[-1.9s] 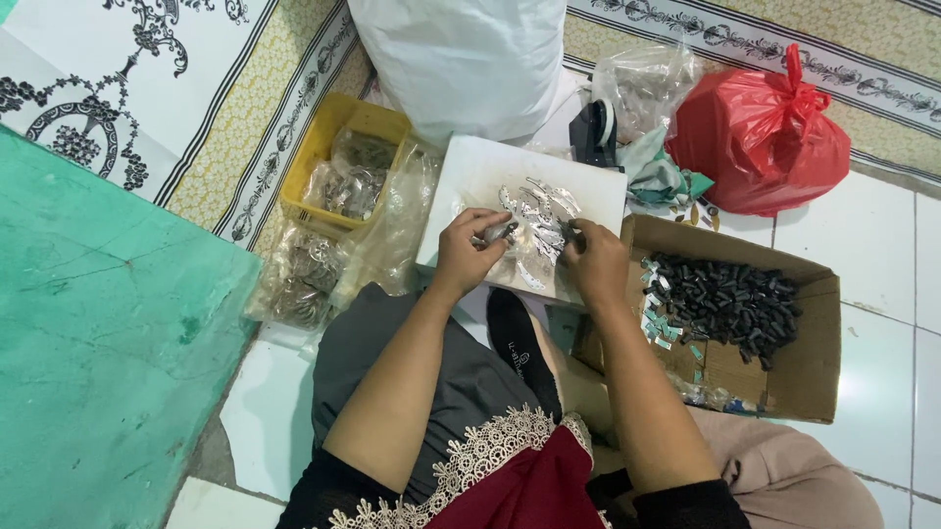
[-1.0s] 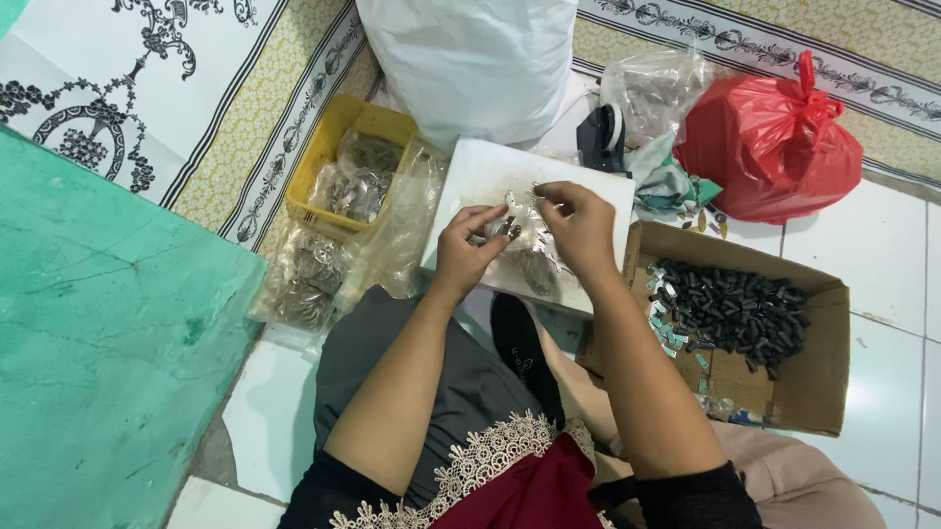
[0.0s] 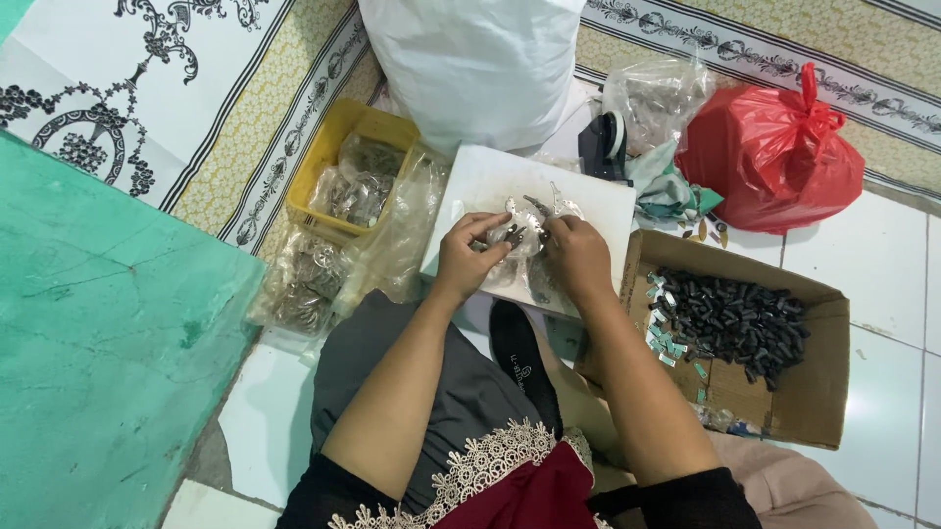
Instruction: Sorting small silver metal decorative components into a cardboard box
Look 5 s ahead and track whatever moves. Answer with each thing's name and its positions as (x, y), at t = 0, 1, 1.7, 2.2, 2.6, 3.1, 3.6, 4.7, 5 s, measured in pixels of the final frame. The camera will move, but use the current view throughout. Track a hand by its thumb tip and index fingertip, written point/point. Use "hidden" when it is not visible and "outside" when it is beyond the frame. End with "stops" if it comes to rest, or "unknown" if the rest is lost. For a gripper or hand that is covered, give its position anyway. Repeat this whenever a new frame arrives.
stack of silver metal ornaments: (500, 235) (497, 234) (500, 234) (500, 234) (500, 230) (495, 236) (491, 241) (505, 267) (507, 271)
silver metal ornament: (541, 213) (512, 222) (521, 234) (519, 234) hidden hidden hidden hidden hidden
silver metal ornament: hidden hidden hidden hidden hidden hidden hidden (592, 218) (546, 243)
left hand: (507, 246)/(507, 212) (507, 237)/(499, 202) (505, 238)/(495, 199) (505, 239)/(498, 198) (504, 242)/(501, 200) (494, 238)/(496, 208) (505, 248)/(503, 226) (513, 268)/(515, 253) (524, 265)/(520, 255)
right hand: (554, 238)/(548, 228) (522, 234)/(526, 222) (530, 239)/(534, 236) (526, 239)/(530, 229) (525, 238)/(528, 209) (545, 262)/(566, 222) (562, 264)/(562, 256) (586, 228)/(595, 211) (550, 243)/(562, 222)

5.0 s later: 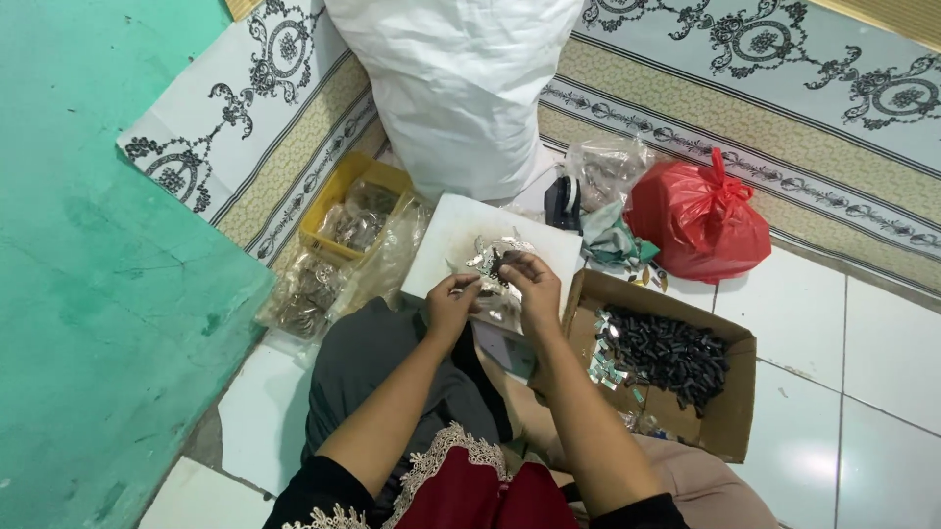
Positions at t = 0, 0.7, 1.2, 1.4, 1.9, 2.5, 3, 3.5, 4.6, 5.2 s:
stack of silver metal ornaments: (468, 289) (481, 269) (464, 257) (460, 261) (467, 268) (474, 274) (470, 272) (472, 270) (476, 276) (462, 270)
silver metal ornament: hidden hidden hidden hidden hidden (508, 272) (507, 275) (516, 235) (485, 275) hidden
left hand: (480, 285)/(479, 279) (493, 273)/(489, 256) (468, 261)/(466, 246) (465, 262)/(460, 244) (475, 270)/(467, 251) (466, 276)/(479, 278) (467, 277)/(474, 259) (479, 280)/(475, 252) (484, 284)/(485, 253) (454, 273)/(458, 249)
right hand: (499, 269)/(510, 254) (500, 274)/(497, 257) (510, 298)/(518, 269) (518, 292)/(515, 276) (519, 288)/(518, 265) (509, 281)/(508, 267) (497, 286)/(512, 276) (518, 234)/(527, 233) (497, 280)/(492, 276) (532, 288)/(531, 275)

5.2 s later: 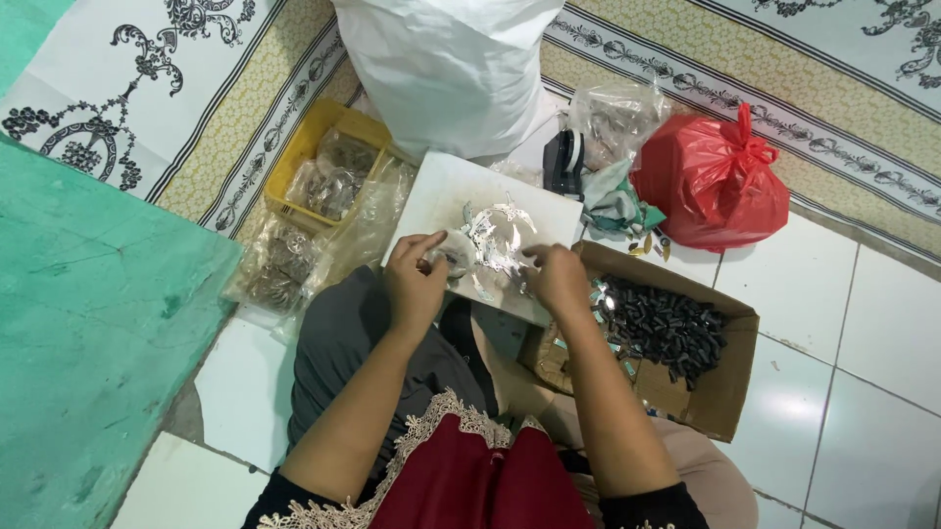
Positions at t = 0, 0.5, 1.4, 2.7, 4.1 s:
silver metal ornament: hidden (508, 264) (477, 250) hidden hidden
silver metal ornament: hidden hidden hidden (528, 273) (476, 238)
left hand: (437, 261)/(441, 233) (447, 264)/(448, 236) (457, 263)/(459, 231) (443, 256)/(447, 226) (454, 263)/(456, 234)
right hand: (524, 272)/(523, 257) (506, 274)/(516, 261) (489, 263)/(490, 243) (519, 292)/(531, 262) (482, 236)/(493, 227)

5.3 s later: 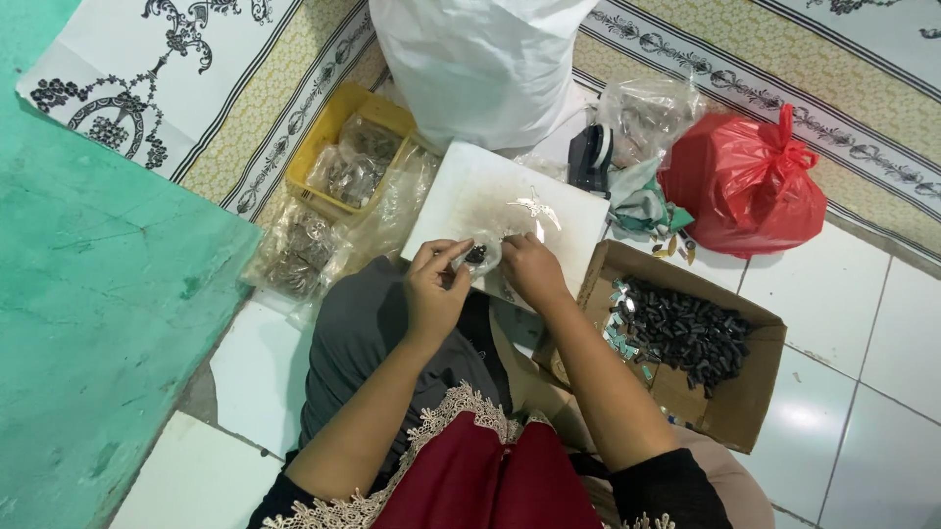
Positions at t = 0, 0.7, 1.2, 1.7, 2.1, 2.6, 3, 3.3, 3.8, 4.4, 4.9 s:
stack of silver metal ornaments: (468, 256) (475, 251) (491, 235) (485, 237) (487, 241) (493, 238) (484, 247) (482, 242) (495, 242) stops
silver metal ornament: hidden (534, 225) (577, 208) (515, 205) (509, 222) (507, 224) hidden hidden hidden hidden hidden
left hand: (463, 268)/(471, 239) (481, 247)/(492, 220) (495, 244)/(500, 209) (500, 243)/(498, 207) (500, 243)/(501, 208) (497, 247)/(504, 212) (484, 257)/(489, 219) (486, 256)/(490, 215) (489, 254)/(484, 214) (490, 261)/(487, 223) (490, 261)/(485, 227)
right hand: (506, 261)/(500, 253) (540, 234)/(540, 221) (575, 211)/(589, 194) (528, 210)/(541, 188) (516, 235)/(516, 216) (516, 233)/(510, 220) (553, 212)/(551, 199) (519, 221)/(521, 194) (532, 263)/(525, 255) (528, 264)/(526, 238) (532, 262)/(528, 250)

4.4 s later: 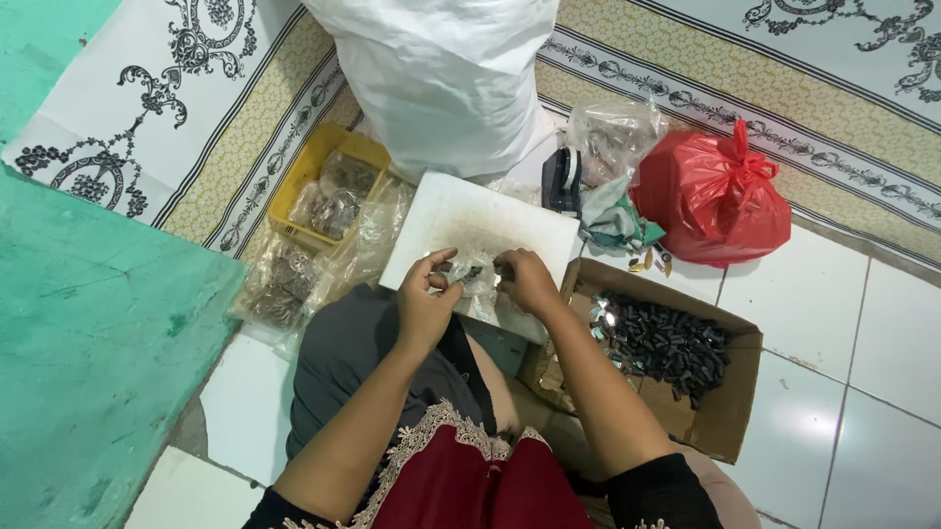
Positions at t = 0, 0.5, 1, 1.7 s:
silver metal ornament: (504, 273) (505, 276) (530, 233) (481, 256)
left hand: (455, 289)/(451, 252) (455, 288)/(449, 256) (462, 278)/(454, 249) (468, 266)/(460, 245)
right hand: (501, 287)/(498, 263) (505, 285)/(500, 274) (530, 231)/(536, 221) (477, 266)/(485, 256)

